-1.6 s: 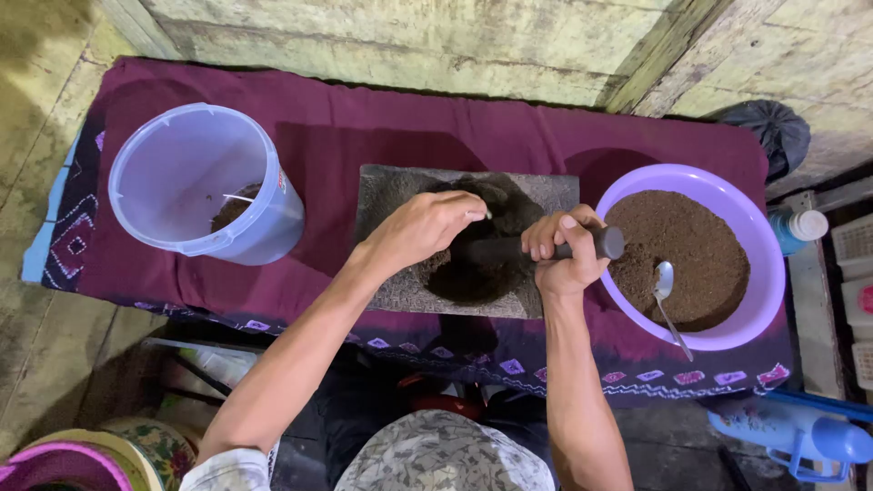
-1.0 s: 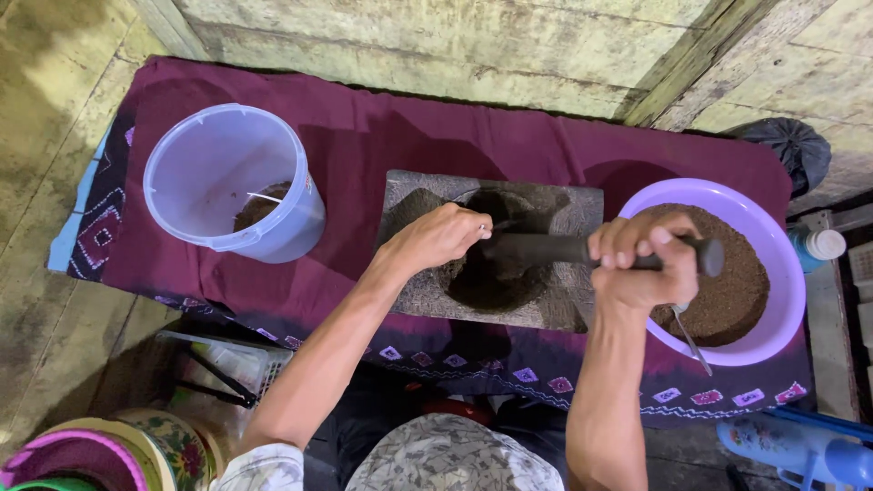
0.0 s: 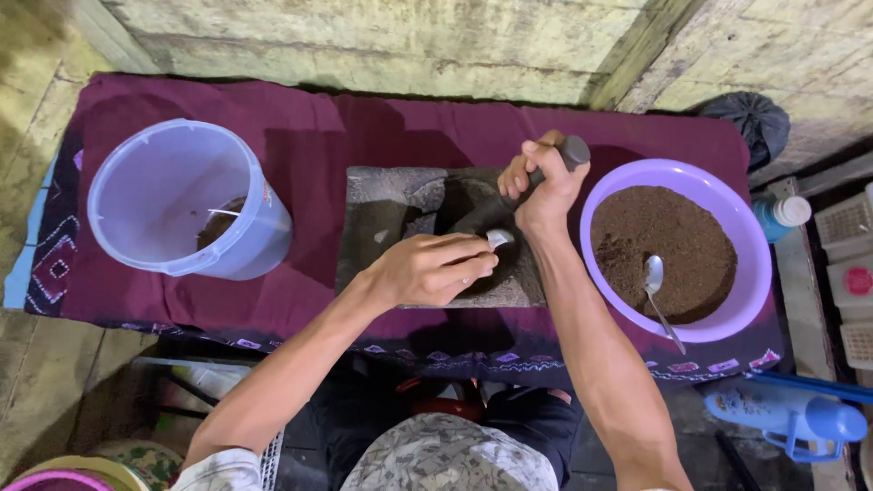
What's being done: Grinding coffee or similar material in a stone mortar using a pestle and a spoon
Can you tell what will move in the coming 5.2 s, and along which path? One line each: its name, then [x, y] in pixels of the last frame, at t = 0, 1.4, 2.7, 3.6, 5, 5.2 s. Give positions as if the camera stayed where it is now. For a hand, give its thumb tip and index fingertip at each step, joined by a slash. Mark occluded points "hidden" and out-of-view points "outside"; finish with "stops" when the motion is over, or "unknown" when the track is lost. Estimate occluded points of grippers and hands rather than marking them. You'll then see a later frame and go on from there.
dark long pestle: [518, 191] [507, 184] [498, 186] stops
small white spoon: [496, 239] hidden hidden hidden [468, 247] [460, 255]
left hand: [481, 268]/[493, 265] [481, 256]/[490, 266] [487, 246]/[491, 253] [473, 251]/[467, 266] [469, 241]/[478, 248] [457, 241]/[460, 253]
right hand: [529, 145]/[532, 168] [503, 129]/[515, 156] [486, 134]/[499, 159] [488, 132]/[501, 159] stops

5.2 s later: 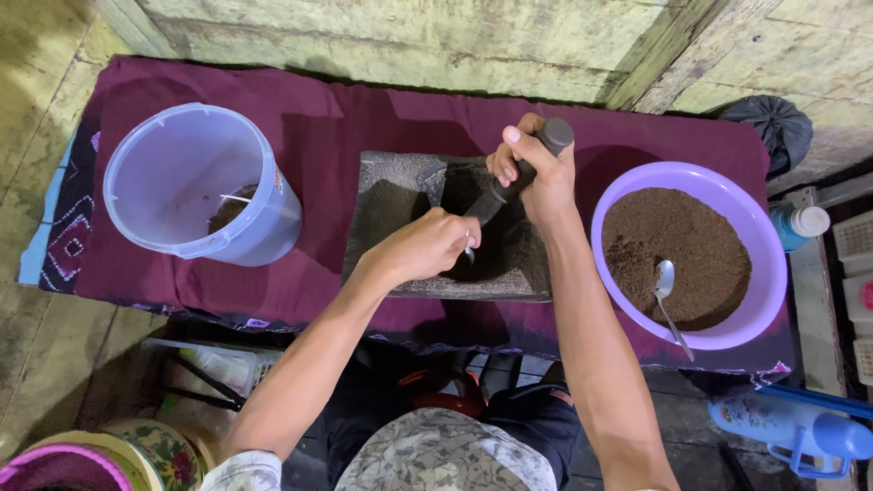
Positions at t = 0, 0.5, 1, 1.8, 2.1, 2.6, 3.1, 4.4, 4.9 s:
dark long pestle: [507, 185] [509, 186] [509, 186] [509, 187] [509, 188] [510, 188] [514, 191] [522, 268] [519, 294]
small white spoon: [469, 251] hidden hidden [436, 233] [447, 249] [438, 223] [441, 161] hidden hidden
rectangular stone mortar: [452, 226] [451, 228] [451, 227] [451, 226] [450, 227] [450, 228] [446, 229] [468, 239] [467, 242]
left hand: [467, 237]/[469, 249] [490, 251]/[486, 261] [477, 252]/[476, 268] [423, 225]/[440, 228] [442, 246]/[448, 256] [428, 219]/[454, 217] [432, 147]/[453, 138] [464, 181]/[440, 168] [463, 181]/[439, 171]
right hand: [508, 131]/[520, 156] [509, 132]/[521, 158] [508, 133]/[521, 159] [513, 133]/[524, 159] [513, 133]/[524, 158] [511, 139]/[508, 163] [515, 146]/[521, 177] [513, 259]/[520, 274] [506, 283]/[511, 311]

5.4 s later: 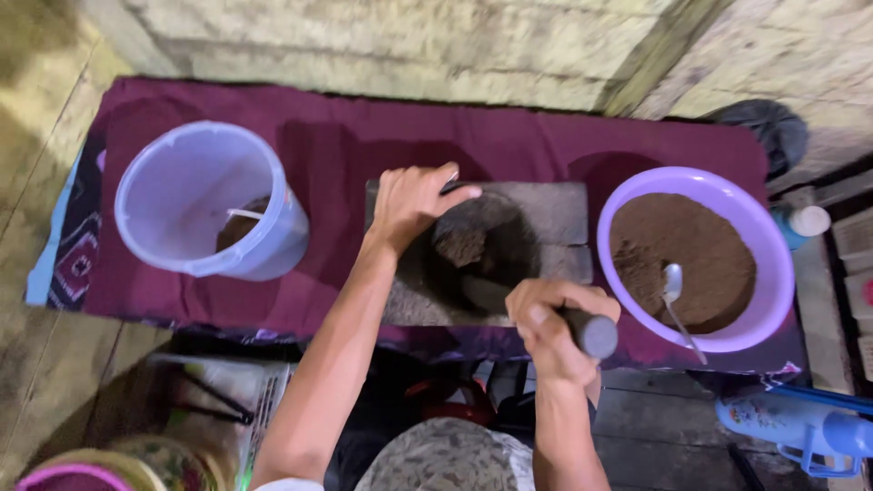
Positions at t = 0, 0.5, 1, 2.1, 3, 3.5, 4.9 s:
dark long pestle: [532, 311] [527, 305] [531, 296] [545, 325] [543, 342] [539, 343] [524, 315]
right hand: [522, 305]/[523, 332] [537, 320]/[540, 325] [564, 307]/[560, 316] [544, 323]/[554, 342] [542, 344]/[547, 368] [539, 343]/[544, 367] [523, 308]/[524, 333]

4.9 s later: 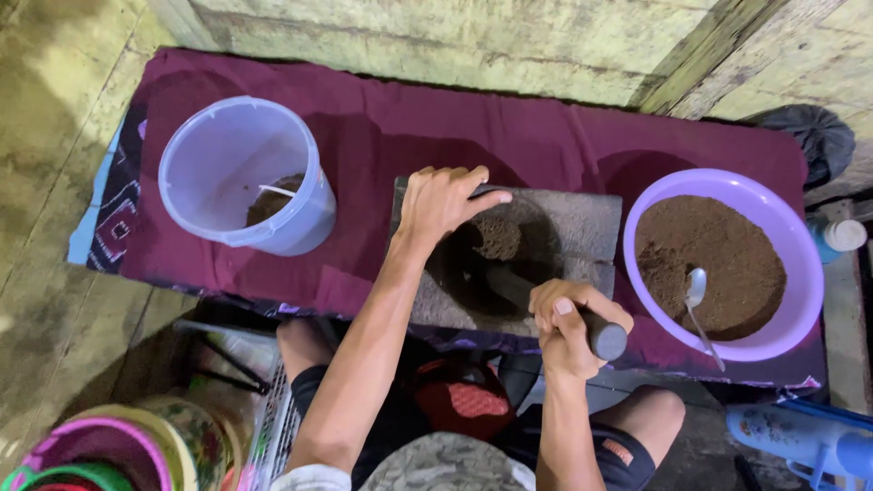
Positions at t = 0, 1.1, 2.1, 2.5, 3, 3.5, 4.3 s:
dark long pestle: [552, 310] [551, 334] [526, 333] [524, 336] [532, 351] [516, 365] [533, 357]
right hand: [553, 303]/[551, 328] [542, 333]/[545, 357] [513, 346]/[520, 365] [502, 358]/[511, 373] [495, 371]/[511, 393] [475, 396]/[500, 409] [512, 378]/[516, 398]

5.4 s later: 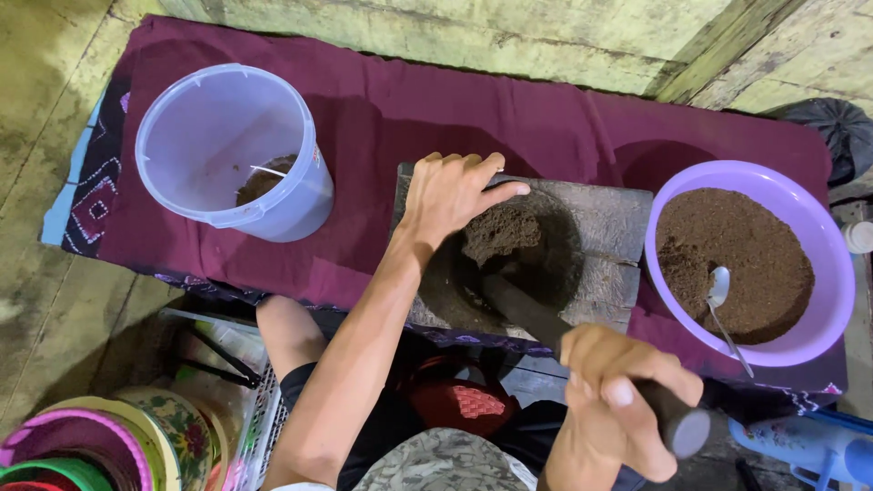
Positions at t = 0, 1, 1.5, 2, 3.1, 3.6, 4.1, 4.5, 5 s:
dark long pestle: [589, 355] [570, 329] [586, 342] [595, 368] [605, 363] [576, 328] [565, 315] [564, 317] [579, 329]
right hand: [610, 397]/[614, 400] [579, 345]/[576, 357] [662, 353]/[686, 379] [604, 415]/[594, 414] [609, 388]/[599, 394] [610, 365]/[612, 377] [580, 335]/[580, 347] [571, 333]/[570, 345] [578, 346]/[576, 358]

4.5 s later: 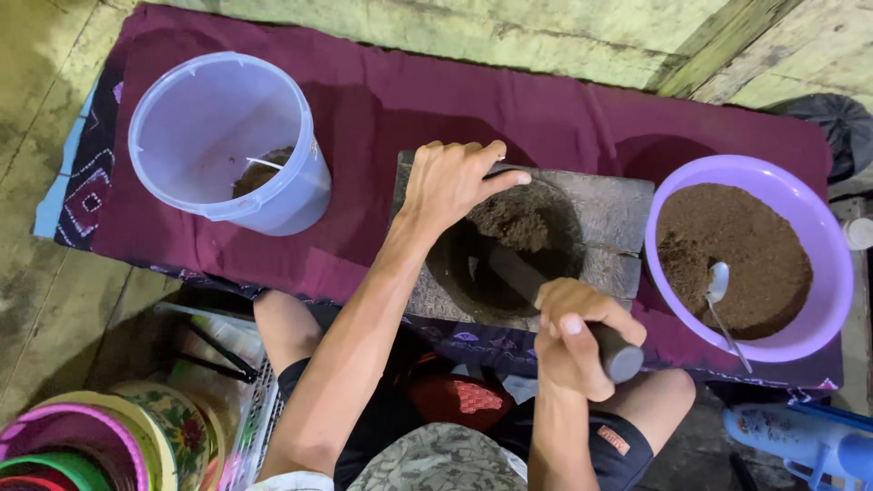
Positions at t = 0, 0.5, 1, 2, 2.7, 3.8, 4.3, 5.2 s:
dark long pestle: [562, 308] [577, 320] [597, 340] [592, 324] [576, 305] [568, 290] [583, 312] [566, 301]
right hand: [569, 324]/[568, 337] [575, 337]/[573, 349] [608, 345]/[598, 364] [622, 334]/[610, 354] [590, 315]/[582, 334] [578, 317]/[576, 322] [599, 325]/[595, 340] [574, 316]/[576, 326]

